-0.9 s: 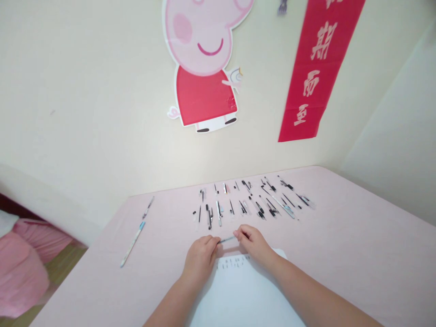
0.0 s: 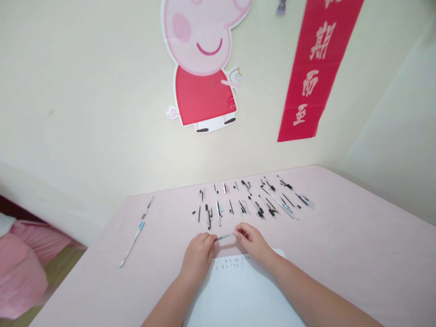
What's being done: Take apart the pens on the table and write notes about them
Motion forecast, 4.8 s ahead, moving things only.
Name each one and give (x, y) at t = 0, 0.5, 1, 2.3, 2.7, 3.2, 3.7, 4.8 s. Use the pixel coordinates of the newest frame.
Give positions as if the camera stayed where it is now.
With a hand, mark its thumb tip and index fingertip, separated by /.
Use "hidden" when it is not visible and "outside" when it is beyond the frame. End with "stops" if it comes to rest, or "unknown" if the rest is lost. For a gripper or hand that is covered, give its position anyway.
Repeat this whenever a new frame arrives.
right hand: (233, 232)/(236, 238) (233, 232)/(238, 241) (232, 233)/(234, 234) (238, 229)/(238, 227) (244, 223)/(244, 223) (237, 234)/(236, 233) (237, 245)/(233, 242) (236, 232)/(234, 234)

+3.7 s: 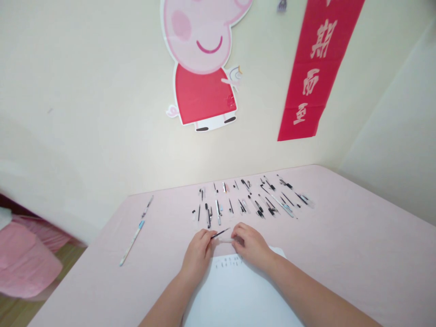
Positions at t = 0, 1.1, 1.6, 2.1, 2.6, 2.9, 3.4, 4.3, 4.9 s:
right hand: (236, 243)/(232, 241) (236, 231)/(234, 233) (238, 233)/(235, 234) (239, 234)/(233, 229) (229, 239)/(225, 238) (232, 237)/(228, 238) (237, 229)/(235, 231) (235, 232)/(229, 229) (226, 238)/(227, 239)

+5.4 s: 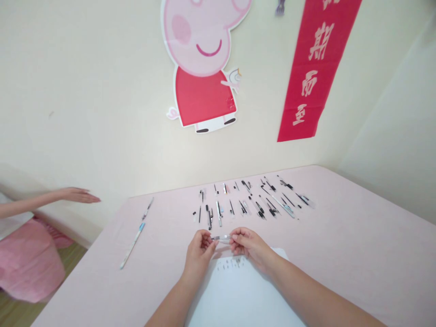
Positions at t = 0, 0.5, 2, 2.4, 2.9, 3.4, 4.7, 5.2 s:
left hand: (216, 241)/(212, 238) (216, 241)/(213, 242) (215, 240)/(219, 230) (212, 235)/(213, 232) (208, 232)/(210, 233) (225, 243)/(223, 241) stops
right hand: (231, 236)/(233, 236) (231, 236)/(232, 236) (229, 239)/(227, 240) (229, 238)/(230, 239) (231, 235)/(233, 236) (230, 242)/(225, 242) (231, 243)/(221, 239) (231, 245)/(220, 242)

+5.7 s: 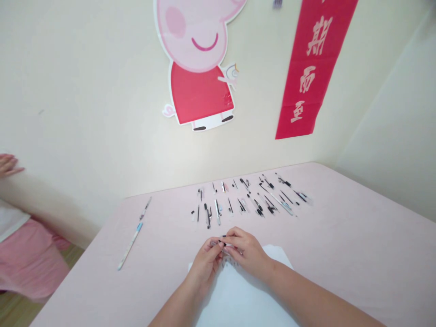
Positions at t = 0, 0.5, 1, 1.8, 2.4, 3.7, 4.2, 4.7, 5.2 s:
clear pen with black refill: (222, 242) (226, 237) (224, 238) (226, 236) (228, 236) (229, 226) (228, 229) (228, 234) (198, 230)
left hand: (225, 243)/(222, 244) (223, 242)/(219, 245) (223, 242)/(219, 243) (224, 242)/(221, 244) (224, 237)/(220, 240) (227, 226)/(227, 228) (230, 231)/(229, 228) (228, 230)/(228, 228) (200, 221)/(200, 219)
right hand: (227, 247)/(218, 243) (235, 236)/(233, 231) (233, 242)/(230, 241) (237, 239)/(236, 241) (240, 238)/(238, 239) (237, 231)/(229, 227) (236, 233)/(227, 230) (233, 237)/(227, 232) (231, 235)/(225, 223)

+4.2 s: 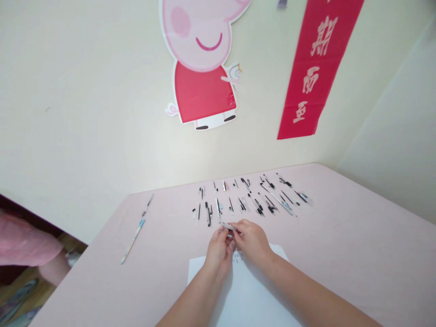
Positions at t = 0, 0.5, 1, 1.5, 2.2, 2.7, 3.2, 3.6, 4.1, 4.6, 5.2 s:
clear pen with black refill: (228, 227) (229, 232) (199, 227) (183, 211) (183, 212) (182, 215) stops
left hand: (230, 229)/(229, 226) (228, 228)/(228, 226) (201, 219)/(201, 217) (182, 218)/(184, 214) (184, 213)/(182, 212) unknown

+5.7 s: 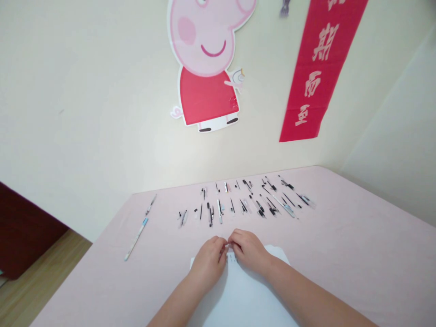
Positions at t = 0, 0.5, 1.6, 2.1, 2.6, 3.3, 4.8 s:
translucent grey capped pen: (151, 204) (151, 204) (151, 204) (151, 204) (151, 204) (154, 204) (229, 227)
left hand: (225, 250)/(229, 251) (222, 251)/(225, 251) (219, 253)/(222, 257) (176, 215)/(175, 213) unknown
right hand: (236, 244)/(229, 248) (234, 246)/(226, 249) (230, 244)/(233, 251) (230, 245)/(235, 251) (230, 245)/(234, 251) (230, 245)/(234, 251) (236, 229)/(233, 230)

